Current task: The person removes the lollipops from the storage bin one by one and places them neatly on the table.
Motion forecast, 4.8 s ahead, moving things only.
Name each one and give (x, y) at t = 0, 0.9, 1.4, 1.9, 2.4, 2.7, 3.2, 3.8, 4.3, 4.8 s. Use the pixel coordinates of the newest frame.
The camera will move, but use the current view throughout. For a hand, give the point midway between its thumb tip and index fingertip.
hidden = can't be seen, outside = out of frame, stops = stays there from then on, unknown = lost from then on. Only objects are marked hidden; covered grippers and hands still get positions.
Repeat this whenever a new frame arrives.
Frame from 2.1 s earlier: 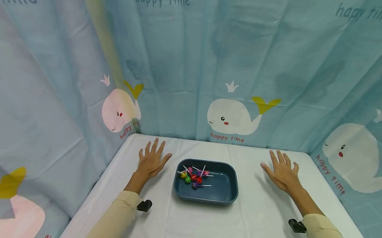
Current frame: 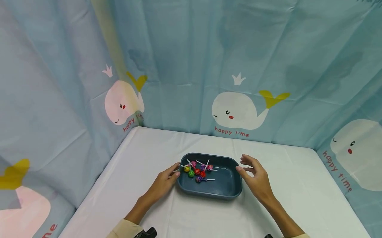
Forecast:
purple lollipop: (199, 179) (199, 179) (199, 179) (199, 179) (199, 179) (199, 179) (199, 181) (200, 180) (204, 176) (210, 175)
right hand: (237, 162) (213, 171) (203, 174) (195, 177) (193, 179) (192, 180) (192, 182) (193, 183) (197, 178) (205, 176)

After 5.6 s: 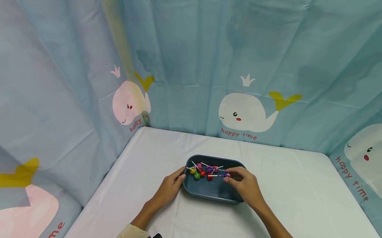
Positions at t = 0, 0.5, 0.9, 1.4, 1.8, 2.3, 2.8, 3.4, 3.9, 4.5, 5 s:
purple lollipop: (226, 175) (235, 174) (242, 174) (251, 176) (260, 177) (271, 180) (274, 183) (275, 186) stops
right hand: (221, 177) (231, 174) (239, 175) (248, 177) (258, 178) (269, 180) (273, 186) (275, 188) (275, 187) (275, 182) (268, 177)

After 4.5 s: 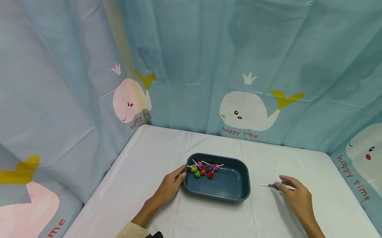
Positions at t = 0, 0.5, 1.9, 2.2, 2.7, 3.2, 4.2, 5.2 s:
right hand: (276, 181) (269, 176) (239, 168) (232, 169) (222, 170) (216, 171) (208, 173) (206, 176)

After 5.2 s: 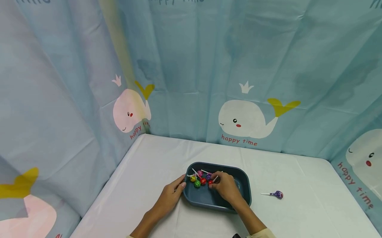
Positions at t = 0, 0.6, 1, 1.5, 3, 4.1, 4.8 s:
red lollipop: (211, 183) (212, 183) (214, 181) (218, 179) (222, 179) (239, 179) (252, 185)
right hand: (206, 184) (206, 186) (207, 184) (212, 180) (214, 178) (236, 178) (249, 184)

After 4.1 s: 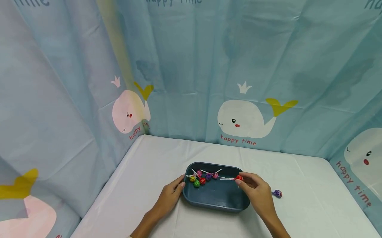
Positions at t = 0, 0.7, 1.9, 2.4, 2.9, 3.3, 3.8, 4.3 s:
red lollipop: (238, 178) (251, 184) (274, 197) (279, 200) stops
right hand: (235, 178) (248, 183) (273, 197) (279, 202) (280, 203) (279, 202) (282, 201) (279, 194)

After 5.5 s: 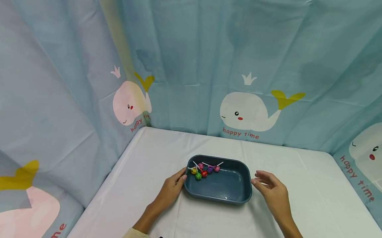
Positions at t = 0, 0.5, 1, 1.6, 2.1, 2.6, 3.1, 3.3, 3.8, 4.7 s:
right hand: (252, 176) (238, 174) (226, 174) (219, 174) (211, 173) (205, 172) (202, 172) (201, 172) (198, 174) (198, 179)

